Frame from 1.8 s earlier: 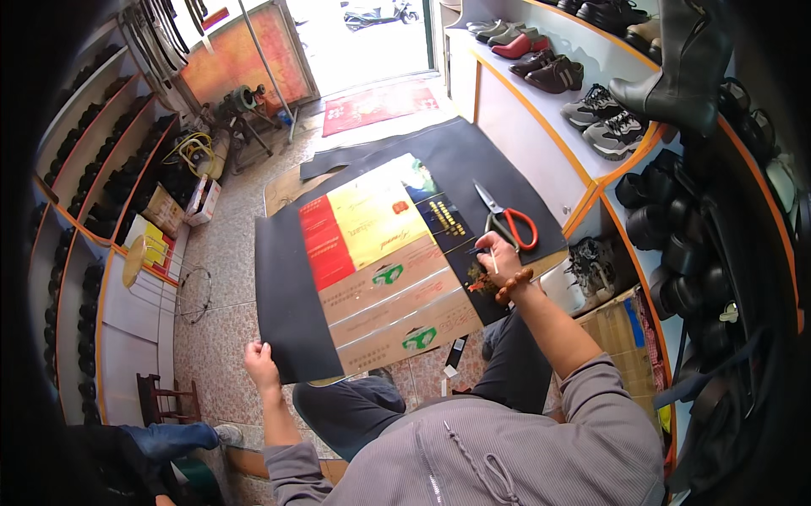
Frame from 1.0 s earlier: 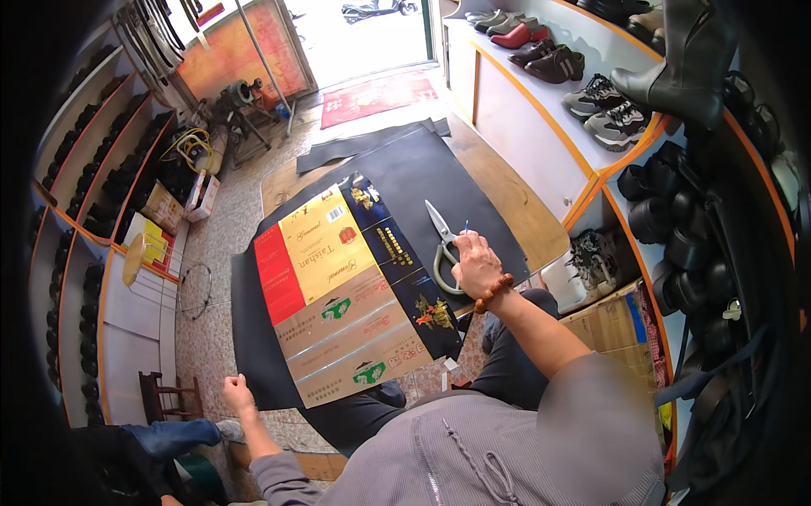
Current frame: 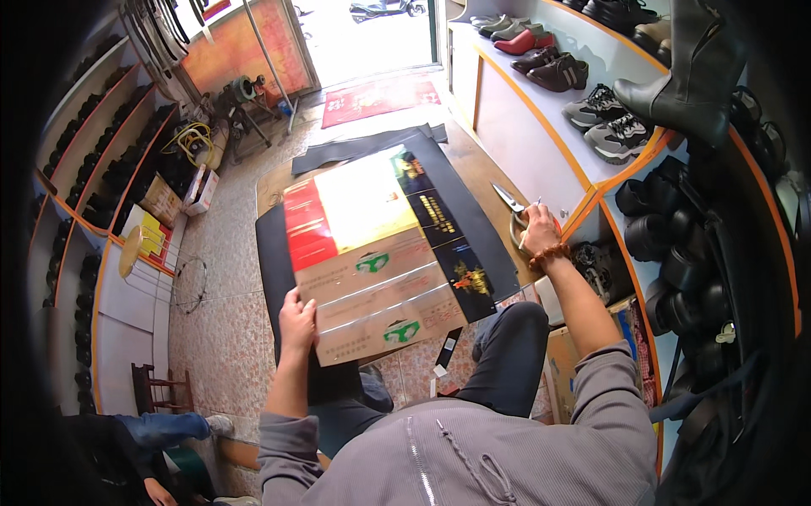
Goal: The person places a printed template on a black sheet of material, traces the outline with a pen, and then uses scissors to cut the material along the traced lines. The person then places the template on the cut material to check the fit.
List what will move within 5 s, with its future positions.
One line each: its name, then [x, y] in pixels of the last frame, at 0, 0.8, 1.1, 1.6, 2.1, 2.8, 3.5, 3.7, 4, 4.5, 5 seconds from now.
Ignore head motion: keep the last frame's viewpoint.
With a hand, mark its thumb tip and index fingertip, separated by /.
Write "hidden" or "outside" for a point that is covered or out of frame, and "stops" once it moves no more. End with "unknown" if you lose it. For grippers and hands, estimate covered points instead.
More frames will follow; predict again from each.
printed cardboard template with white back: [385, 253] [406, 235] [406, 232] [399, 235] [401, 229] [405, 224] [397, 235] [400, 237] [407, 240] stops
thin white pen with blue tip: [539, 204] [536, 206] [519, 203] [485, 238] hidden hidden hidden hidden [452, 258] [442, 247] [446, 238]
left hand: [311, 300]/[304, 286] [341, 284]/[342, 270] [341, 285]/[341, 270] [340, 287]/[342, 271] [351, 270]/[355, 266] [355, 274]/[357, 270] [346, 285]/[349, 271] [338, 285]/[341, 269] [333, 283]/[334, 271] stops
right hand: [527, 228]/[528, 213] [533, 231]/[528, 218] [515, 233]/[511, 216] [476, 244]/[479, 223] [491, 215]/[492, 201] [499, 205]/[498, 197] [485, 244]/[484, 219] [471, 267]/[475, 243] [440, 299]/[445, 270] [430, 285]/[435, 258] [432, 276]/[438, 250]

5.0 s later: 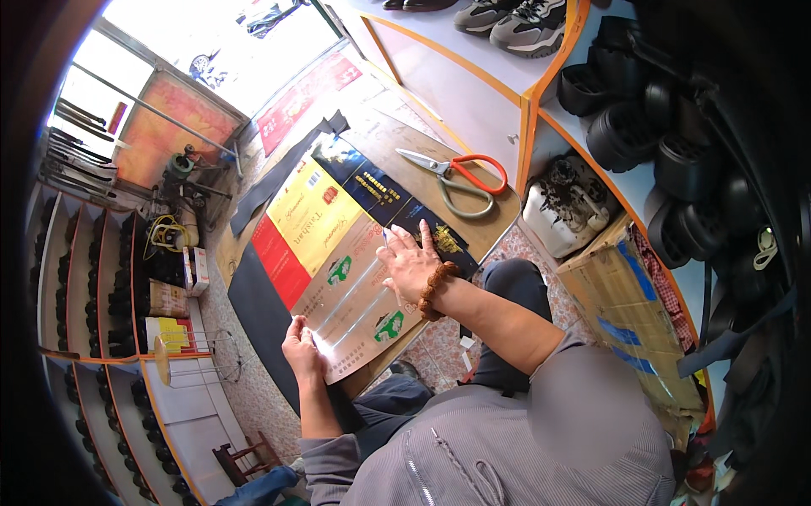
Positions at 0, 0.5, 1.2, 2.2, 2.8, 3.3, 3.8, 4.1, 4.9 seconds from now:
thin white pen with blue tip: [385, 234] [384, 234] [385, 236] [357, 179] [348, 191] [359, 181] [362, 174] [356, 172] hidden
left hand: [306, 327]/[302, 314] [306, 327]/[303, 314] [305, 327]/[302, 316] [314, 332]/[308, 321] [316, 333]/[309, 320] [320, 329]/[312, 316] [327, 331]/[317, 318] [372, 333]/[362, 309] [410, 330]/[395, 301]
right hand: [388, 281]/[383, 250] [385, 280]/[381, 250] [390, 283]/[385, 251] [352, 221]/[355, 190] [338, 190]/[345, 158] [343, 183]/[352, 152] [347, 180]/[352, 147] [341, 178]/[345, 144] [327, 184]/[335, 160]

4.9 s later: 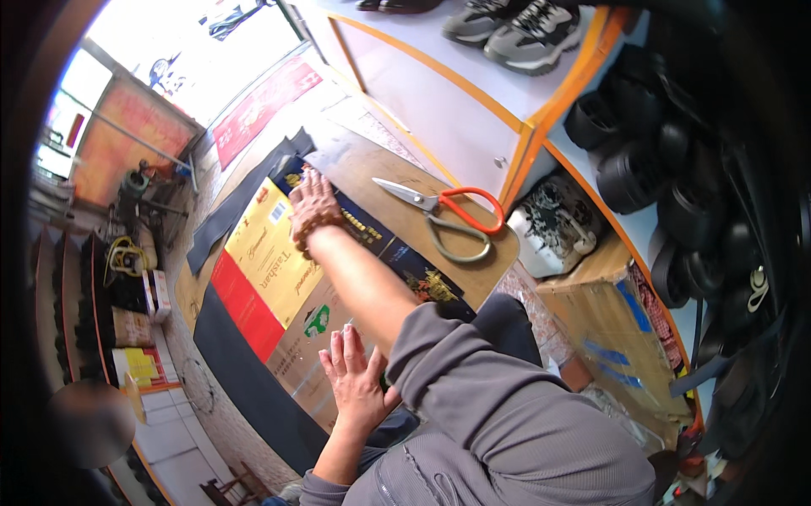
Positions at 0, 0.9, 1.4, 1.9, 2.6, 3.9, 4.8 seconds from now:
left hand: [401, 378]/[381, 347] [407, 373]/[388, 339] [363, 353]/[330, 329] [276, 338]/[257, 332] [282, 339]/[259, 330] [282, 377]/[276, 361] [285, 357]/[269, 340]
right hand: [292, 214]/[300, 185] [292, 219]/[302, 185] [294, 208]/[307, 172] [295, 209]/[309, 172] [296, 207]/[310, 171] [376, 219]/[362, 204] [304, 218]/[309, 185]

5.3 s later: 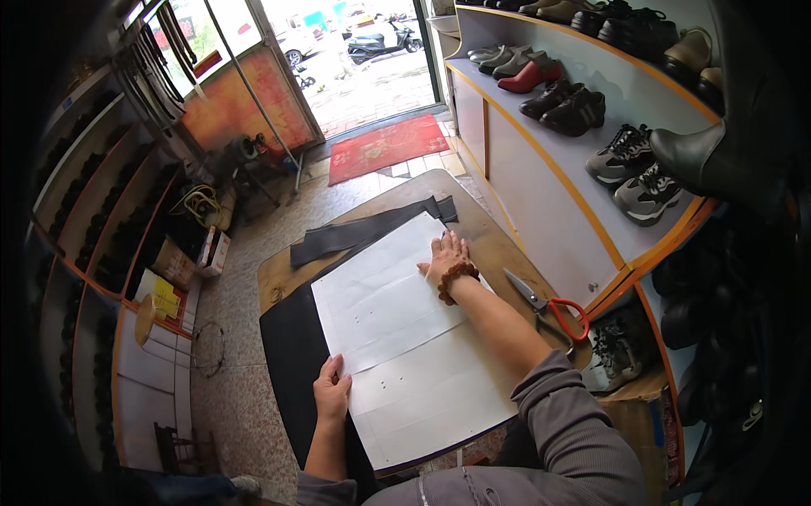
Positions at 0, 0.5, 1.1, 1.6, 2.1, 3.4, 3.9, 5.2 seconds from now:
left hand: [349, 376]/[341, 355] [347, 376]/[339, 354] [332, 371]/[327, 351] [326, 371]/[322, 349] [332, 369]/[328, 353] [323, 370]/[320, 352] [323, 370]/[319, 351] [331, 373]/[325, 355]
right hand: [420, 264]/[438, 238] [419, 264]/[437, 240] [422, 256]/[431, 236] [421, 253]/[429, 235] [442, 337]/[445, 304] unknown

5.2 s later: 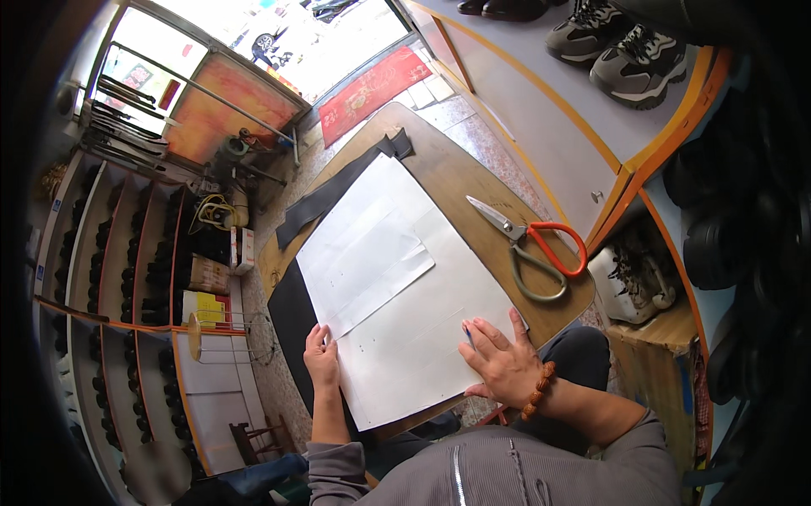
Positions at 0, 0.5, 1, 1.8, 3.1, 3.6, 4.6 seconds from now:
printed cardboard template with white back: [398, 288] [399, 287] [390, 299] [397, 302] [390, 307] [385, 310] [396, 307]
thin white pen with blue tip: [468, 334] [469, 335] [484, 323] hidden [457, 320] [458, 317] [450, 325]
left hand: [334, 341]/[326, 325] [335, 339]/[327, 324] [363, 351]/[359, 330] [450, 392]/[408, 355] [454, 388]/[413, 346] [429, 406]/[407, 364] [387, 415]/[383, 393]
right hand: [468, 392]/[464, 345] [469, 390]/[466, 345] [483, 384]/[479, 336] [481, 371]/[479, 325] [468, 378]/[453, 332] [471, 375]/[453, 328] [455, 385]/[445, 333]

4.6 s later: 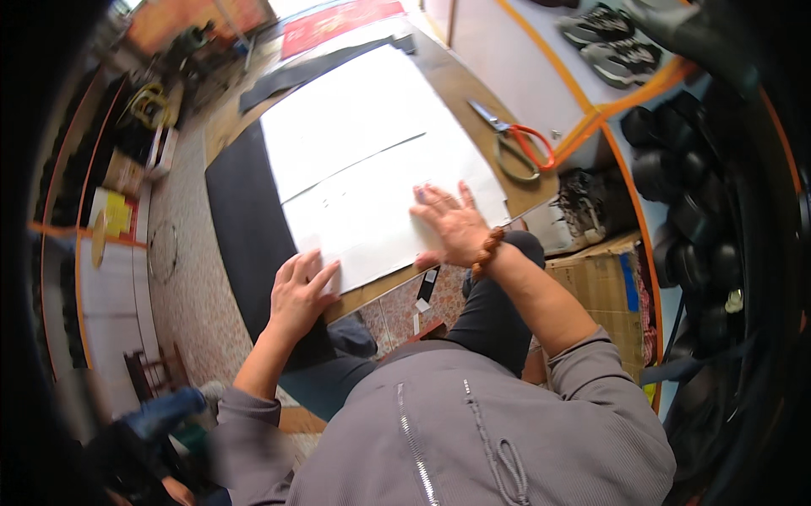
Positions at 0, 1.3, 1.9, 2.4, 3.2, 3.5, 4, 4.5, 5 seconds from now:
printed cardboard template with white back: [374, 167] [371, 152] [372, 147] [372, 145] [384, 166] [382, 164] [378, 165] [378, 164] [375, 150]
thin white pen with blue tip: [422, 196] [446, 210] [444, 213] [446, 213] [434, 206] [431, 205] [429, 205] [426, 206] [444, 210]
left hand: [332, 299]/[337, 263] [358, 70]/[351, 65] [357, 65]/[349, 70] [358, 64]/[349, 68] [345, 57]/[338, 63] [343, 56]/[336, 62] [338, 56]/[332, 63] [341, 55]/[336, 62] [355, 64]/[346, 68]
right hand: [416, 262]/[414, 206] [438, 267]/[440, 215] [442, 269]/[438, 214] [440, 265]/[440, 216] [437, 262]/[440, 206] [435, 262]/[438, 206] [432, 261]/[435, 207] [428, 261]/[432, 207] [437, 261]/[440, 210]

